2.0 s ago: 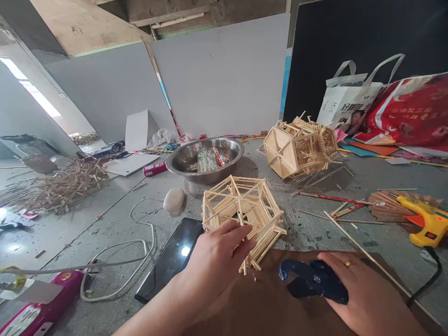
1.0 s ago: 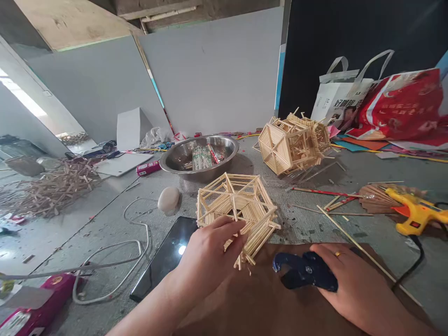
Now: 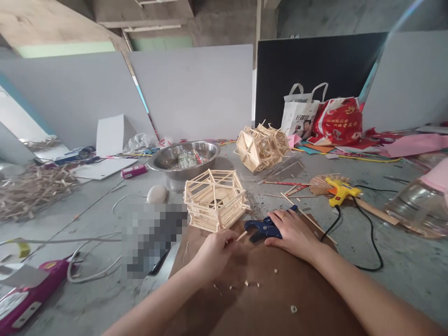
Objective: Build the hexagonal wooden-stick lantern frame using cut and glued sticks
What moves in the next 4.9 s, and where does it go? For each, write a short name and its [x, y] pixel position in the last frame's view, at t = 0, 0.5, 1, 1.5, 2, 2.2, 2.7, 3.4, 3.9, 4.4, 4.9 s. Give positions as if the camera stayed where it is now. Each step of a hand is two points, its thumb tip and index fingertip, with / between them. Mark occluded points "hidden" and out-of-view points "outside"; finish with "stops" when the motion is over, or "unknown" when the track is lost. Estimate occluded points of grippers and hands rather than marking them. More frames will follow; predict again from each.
blue ratchet cutter: [265, 229] [267, 236] [268, 240] [266, 240] [266, 240] [266, 240] [266, 240] [266, 240] [266, 240] [266, 240] [271, 233]
long wooden stick: [307, 217] [307, 217] [307, 217] [309, 215] [301, 179] [280, 200] [266, 216] [263, 214] [259, 209] [255, 209] [243, 202]
short wooden stick piece: [242, 236] [239, 224] [244, 228] [251, 234] [248, 230] [245, 229] [251, 238] [253, 240] [252, 238] [252, 235] [245, 233]
left hand: [237, 244]/[242, 249] [233, 230]/[239, 232] [251, 236]/[247, 239] [255, 239]/[252, 248] [251, 236]/[249, 241] [250, 233]/[248, 238] [255, 242]/[253, 243] [257, 246]/[256, 250] [255, 246]/[254, 250] [256, 246]/[254, 253] [252, 237]/[251, 244]
right hand: [265, 241]/[267, 215] [267, 239]/[268, 214] [268, 233]/[266, 213] [309, 208]/[308, 207] [304, 193]/[302, 191] [277, 202]/[278, 203] [260, 227]/[262, 225] [256, 237]/[256, 237] [255, 237]/[251, 237] [253, 239]/[249, 241] [286, 239]/[284, 232]

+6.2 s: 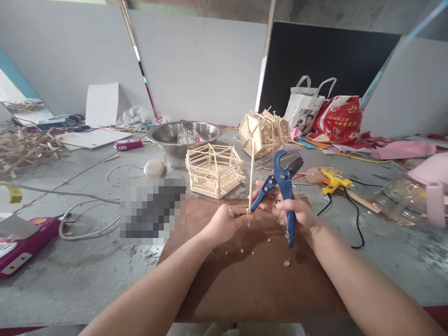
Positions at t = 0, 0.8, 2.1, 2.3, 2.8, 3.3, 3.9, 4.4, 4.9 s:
blue ratchet cutter: [283, 185] [256, 199] [255, 202] [256, 202] [256, 202] [257, 203] [257, 203] [259, 207] [259, 207]
long wooden stick: [251, 182] [257, 175] [267, 174] [262, 172] [258, 172] [256, 173] [258, 171] [260, 178] [260, 178]
left hand: [254, 216]/[253, 226] [231, 200]/[236, 200] [237, 202]/[237, 206] [238, 202]/[236, 209] [239, 201]/[237, 210] [240, 202]/[239, 209] [239, 201]/[237, 210] [242, 209]/[239, 216] [240, 208]/[239, 216]
right hand: [278, 204]/[265, 195] [258, 207]/[259, 192] [261, 209]/[257, 196] [258, 208]/[258, 201] [259, 209]/[262, 207] [260, 210]/[263, 207] [260, 210]/[262, 206] [250, 216]/[268, 226] [252, 217]/[266, 226]

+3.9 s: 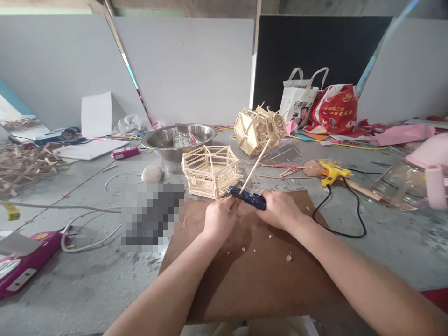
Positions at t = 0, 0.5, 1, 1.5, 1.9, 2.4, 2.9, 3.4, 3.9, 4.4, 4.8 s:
blue ratchet cutter: [255, 201] [257, 205] [257, 205] [269, 198] [268, 195] [277, 193] stops
long wooden stick: [253, 169] [256, 176] [256, 176] [256, 176] [256, 176] [256, 177] [252, 184] [245, 195] stops
short wooden stick piece: hidden hidden hidden [230, 196] [233, 197] [236, 202] [236, 203] [239, 207] [242, 209] stops
short wooden stick piece: hidden hidden hidden [233, 204] [236, 204] [238, 203] [238, 204] [241, 207] [245, 212] stops
left hand: [238, 200]/[237, 210] [242, 208]/[239, 215] [240, 207]/[239, 215] [236, 194]/[239, 202] [240, 199]/[241, 202] [241, 207]/[239, 213] [240, 208]/[240, 213] [246, 210]/[244, 218] stops
right hand: [259, 207]/[262, 203] [250, 214]/[269, 223] [252, 215]/[266, 223] [266, 210]/[275, 197] [262, 201]/[267, 187] [260, 179]/[261, 176] unknown

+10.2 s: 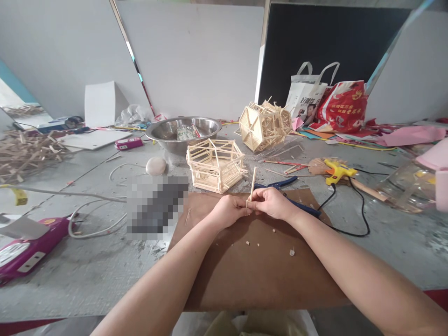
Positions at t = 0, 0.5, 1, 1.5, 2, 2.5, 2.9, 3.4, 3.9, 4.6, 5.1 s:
blue ratchet cutter: [281, 189] [281, 189] [281, 189] [281, 189] [281, 189] [281, 189] [281, 189] [281, 189] [281, 189] [276, 187] [285, 160]
long wooden stick: [252, 189] [252, 188] [252, 187] [255, 183] [256, 184] [256, 183] [249, 188] [251, 191] [257, 183] [247, 180] [244, 183]
short wooden stick piece: [247, 203] [247, 204] [247, 203] [243, 200] [239, 197] [246, 197] [245, 202] [245, 203] [248, 197] [242, 195] [242, 189]
left hand: [251, 211]/[249, 217] [251, 211]/[249, 217] [252, 210]/[248, 218] [250, 202]/[243, 213] [238, 201]/[237, 210] [252, 202]/[250, 211] [253, 213]/[243, 222] [252, 214]/[244, 223] [252, 203]/[251, 212] [247, 196]/[246, 205] [249, 196]/[253, 196]
right hand: [246, 208]/[250, 207] [246, 208]/[250, 207] [247, 204]/[248, 205] [251, 195]/[251, 199] [252, 194]/[250, 196] [251, 195]/[248, 198] [247, 203]/[246, 206] [247, 209]/[248, 212] [250, 198]/[248, 200] [282, 195]/[289, 198] [282, 179]/[289, 183]

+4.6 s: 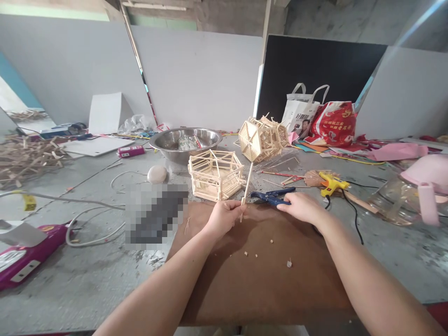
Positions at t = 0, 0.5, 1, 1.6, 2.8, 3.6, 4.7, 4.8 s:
blue ratchet cutter: [274, 198] [283, 173] [276, 181] [288, 181] [259, 203] stops
long wooden stick: [246, 190] [245, 193] [245, 193] [251, 191] [254, 186] stops
short wooden stick piece: [242, 204] [243, 199] [243, 201] [241, 218] hidden hidden hidden hidden
left hand: [247, 206]/[246, 215] [248, 206]/[252, 206] [250, 205]/[251, 209] [247, 205]/[246, 216] [237, 204]/[239, 206] [237, 204]/[239, 207] [241, 205]/[242, 213] [242, 205]/[242, 213]
right hand: [280, 206]/[287, 209] [280, 190]/[287, 194] [271, 194]/[270, 198] [275, 198]/[272, 188] [266, 214]/[260, 199] [265, 214]/[261, 201] [263, 208]/[265, 204] [263, 208]/[265, 205]

